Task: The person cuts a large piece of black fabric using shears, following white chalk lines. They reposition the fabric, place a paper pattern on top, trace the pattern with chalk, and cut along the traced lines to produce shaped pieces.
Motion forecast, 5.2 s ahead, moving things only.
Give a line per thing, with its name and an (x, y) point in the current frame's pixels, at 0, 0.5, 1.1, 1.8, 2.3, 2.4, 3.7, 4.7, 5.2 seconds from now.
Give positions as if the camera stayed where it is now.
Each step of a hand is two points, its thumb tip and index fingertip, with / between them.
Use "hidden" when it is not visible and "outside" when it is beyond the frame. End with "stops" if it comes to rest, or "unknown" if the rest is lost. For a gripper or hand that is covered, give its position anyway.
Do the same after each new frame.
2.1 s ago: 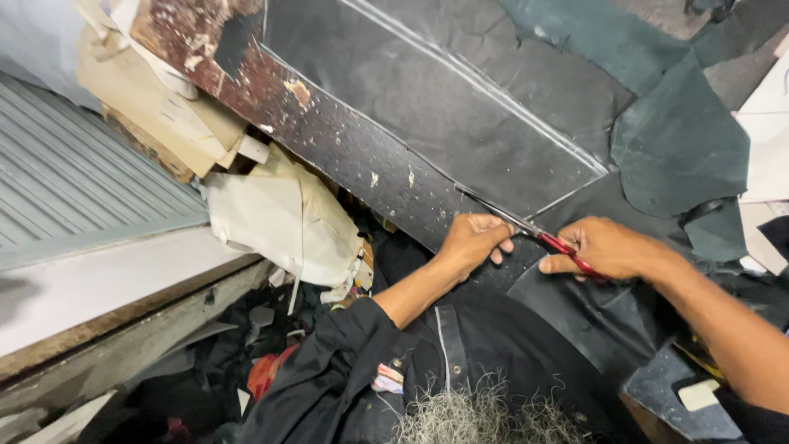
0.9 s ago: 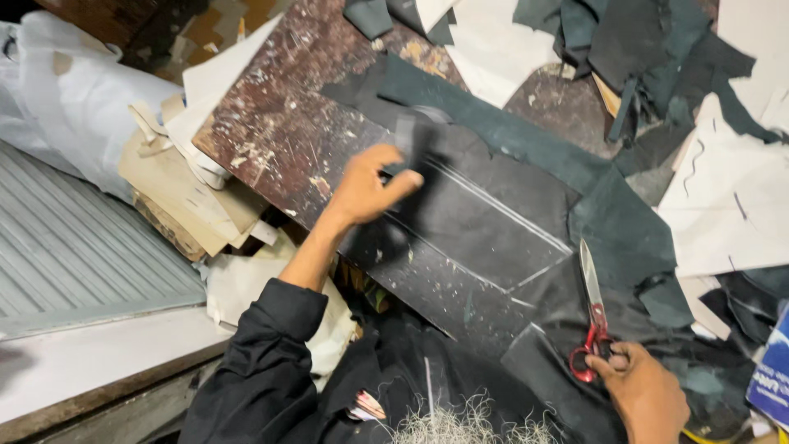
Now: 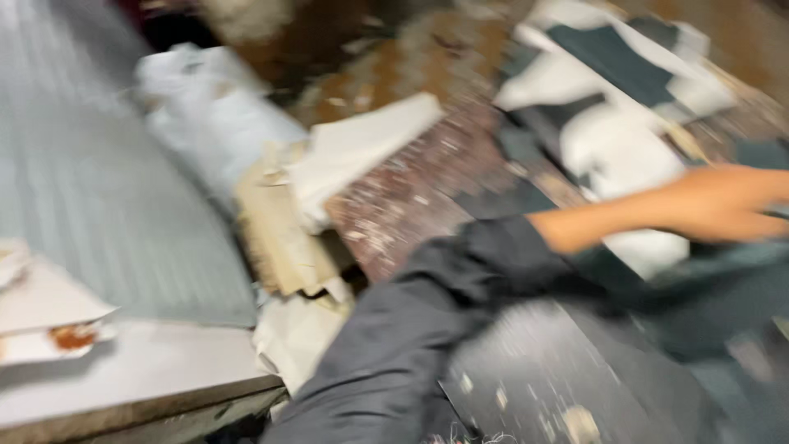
chalk-lined black fabric panel: (721, 290) (614, 45) stops
large black fabric sheet: (530, 203) (530, 203) (537, 234) (659, 316) (605, 375) (604, 392) (627, 357) (630, 318) (675, 400)
left hand: (749, 223)/(780, 191) (616, 190)/(636, 159) (572, 255)/(580, 237) (576, 155)/(563, 148) (540, 196)/(540, 166) (522, 231)/(526, 190) (517, 247)/(530, 209) outside (645, 346)/(653, 293)
right hand: (622, 383)/(649, 374) (523, 189)/(542, 175) (539, 199)/(560, 183) (724, 427)/(768, 424) outside outside outside outside outside

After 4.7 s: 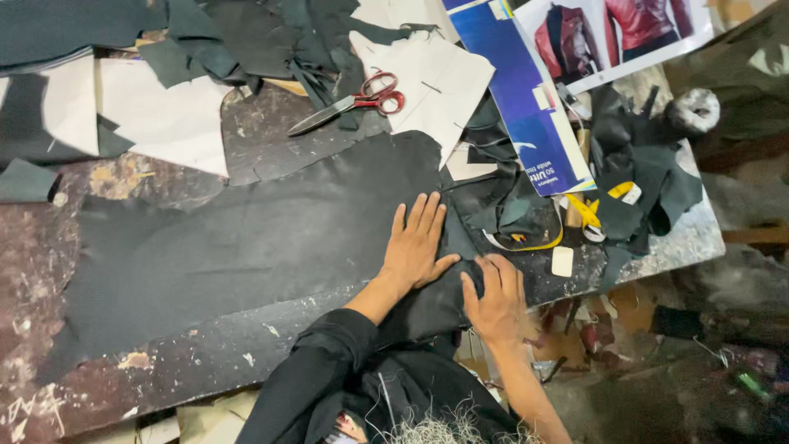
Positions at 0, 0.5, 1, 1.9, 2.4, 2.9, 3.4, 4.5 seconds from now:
large black fabric sheet: (271, 247) (363, 241) (323, 243) (272, 263) stops
white paper pattern: (166, 121) (166, 121) (166, 121) (166, 121) (100, 80) (123, 164) (250, 254) (157, 247)
bunch of dark fabric scraps: (284, 43) (284, 43) (284, 43) (284, 43) (272, 19) (211, 36) stops
left hand: (458, 257)/(441, 204) (293, 252)/(253, 223) (110, 292)/(47, 278) (171, 224)/(125, 180) (177, 156)/(177, 142) (230, 206)/(231, 185) (198, 257)/(188, 236) (209, 283)/(236, 271)
right hand: (466, 276)/(480, 258) (457, 293)/(467, 284) (345, 254)/(345, 239) (244, 122)/(224, 79) (295, 70)/(279, 36) (311, 223)/(286, 183) (332, 245)/(340, 234) (229, 299)/(241, 251)

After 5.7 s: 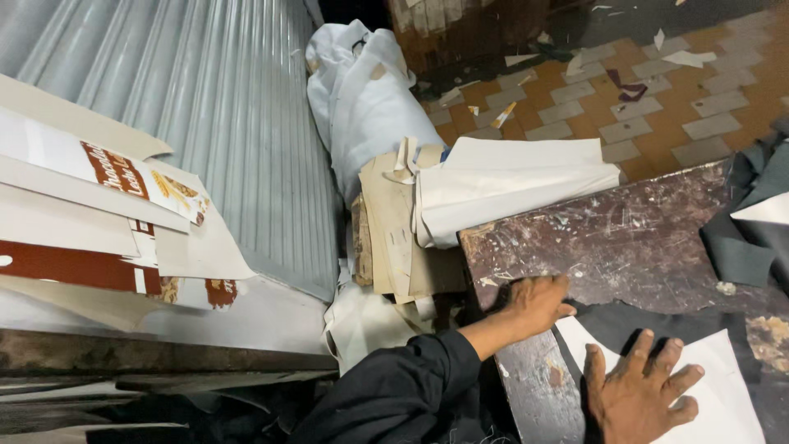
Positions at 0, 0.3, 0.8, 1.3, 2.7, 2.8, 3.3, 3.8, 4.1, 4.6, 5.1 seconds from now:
large black fabric sheet: (653, 328) (633, 327) (631, 322) (635, 324) outside stops
white paper pattern: (690, 388) (682, 373) (686, 364) (692, 371) (706, 439) (703, 432) (714, 427) (719, 426) (717, 433) outside (676, 419)
left hand: (575, 312)/(559, 289) (564, 285)/(550, 285) (570, 304)/(551, 307) (577, 308)/(568, 289) (606, 436)/(643, 400) (608, 438)/(644, 403) (614, 439)/(653, 405) (615, 432)/(657, 404) (617, 435)/(659, 408) outside/(663, 415) outside
right hand: (595, 351)/(648, 341) (589, 352)/(654, 345) (592, 350)/(650, 346) (599, 354)/(655, 350) outside outside outside outside outside outside outside

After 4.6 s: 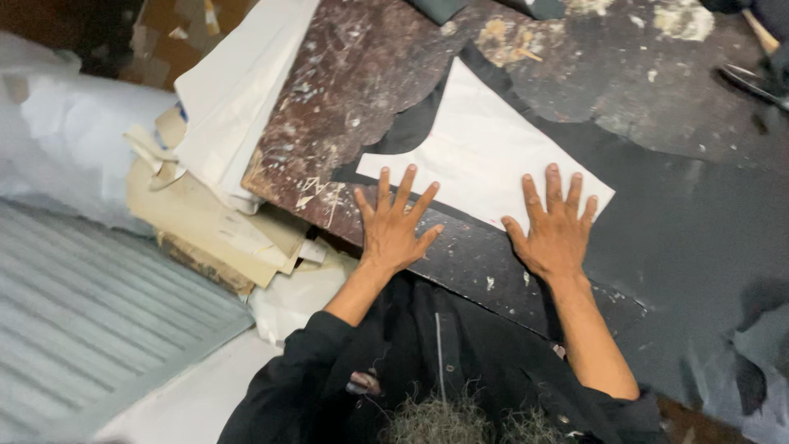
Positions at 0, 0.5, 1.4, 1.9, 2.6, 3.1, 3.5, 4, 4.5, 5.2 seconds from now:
white paper pattern: (491, 148) (457, 173) (458, 165) stops
white tailor's chalk: hidden outside outside (608, 256) (556, 262) (453, 88) (417, 46) (572, 169) (500, 103) (535, 164)
left hand: (439, 228)/(433, 185) (484, 199)/(473, 170) (481, 207)/(474, 151) (475, 205)/(468, 149) (475, 194)/(462, 141) (480, 194)/(465, 140) (480, 194)/(465, 147) (490, 196)/(478, 139) (492, 195)/(478, 138) (502, 197)/(487, 147)
right hand: (503, 219)/(526, 176) (500, 239)/(524, 191) outside (579, 257)/(602, 239) (544, 270)/(560, 255) (468, 112)/(474, 94) (434, 77)/(435, 63) (585, 193)/(588, 182) (507, 128)/(508, 118) (559, 176)/(561, 163)

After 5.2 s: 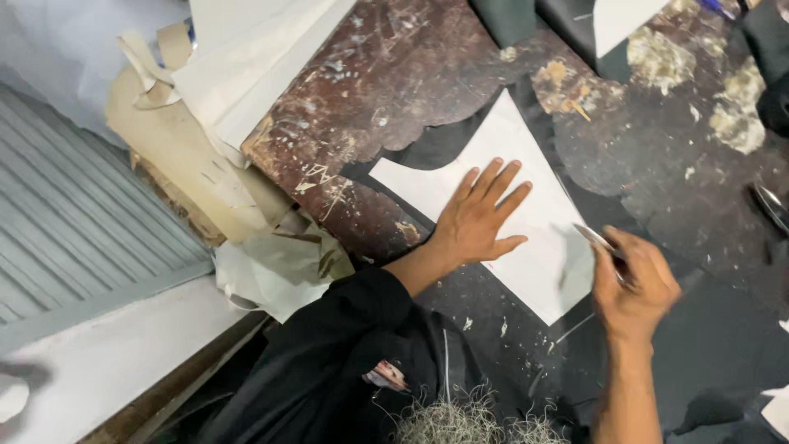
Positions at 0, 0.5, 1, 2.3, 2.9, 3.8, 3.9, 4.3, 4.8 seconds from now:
white paper pattern: (499, 203) (499, 203) (499, 203) (499, 203) (499, 203) (535, 171) (532, 133) (523, 74) (510, 67)
white tailor's chalk: (592, 237) (444, 142) (488, 52) (401, 146) (356, 151) (678, 299) (653, 315) (617, 269) (610, 257)
left hand: (524, 237)/(531, 181) (513, 226)/(508, 179) (513, 211)/(515, 152) (511, 192)/(509, 153) (520, 207)/(520, 154) (555, 209)/(565, 143) (563, 176)/(568, 107) (563, 102)/(547, 33) (549, 103)/(547, 35)
right hand: (598, 246)/(607, 235) (479, 148)/(453, 131) (506, 58)/(494, 50) (428, 154)/(414, 138) (390, 153)/(361, 140) (676, 304)/(699, 288) (659, 317)/(671, 303) (605, 269)/(626, 259) (607, 254)/(626, 250)

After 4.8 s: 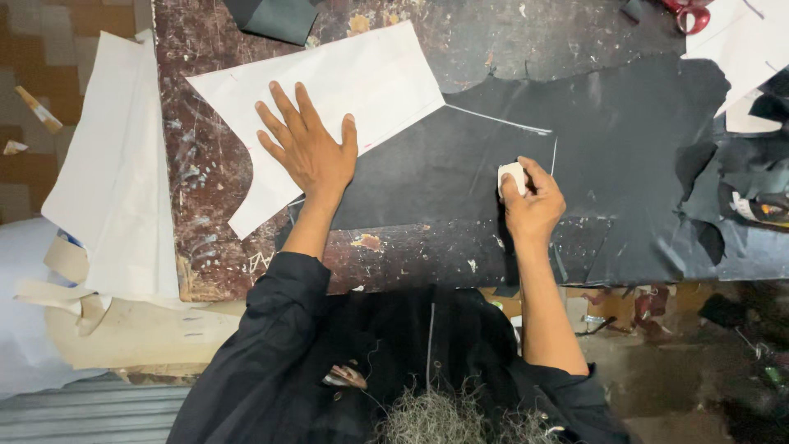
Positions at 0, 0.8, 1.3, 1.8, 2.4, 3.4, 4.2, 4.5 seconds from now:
red-handled shears: (684, 12) (684, 12) (684, 12) (684, 12) (684, 12) outside (694, 150) (560, 324)
white paper pattern: (318, 111) (316, 109) (296, 79) (297, 69) (266, 52) (266, 52) (311, 47) hidden
white tailor's chalk: (512, 179) (478, 172) (494, 158) (477, 177) (425, 198) (516, 65) (544, 36) (544, 36)
left hand: (349, 119)/(295, 85) (343, 120)/(289, 83) (330, 79)/(275, 41) (318, 127)/(291, 94) (364, 179)/(364, 160) (537, 75)/(540, 21) (368, 62)/(382, 18) unknown
right hand: (510, 177)/(523, 160) (476, 171)/(490, 153) (488, 155)/(502, 139) (471, 179)/(485, 158) (495, 179)/(507, 161) (736, 22)/(746, 5) (679, 201)/(679, 205) (572, 348)/(557, 362)

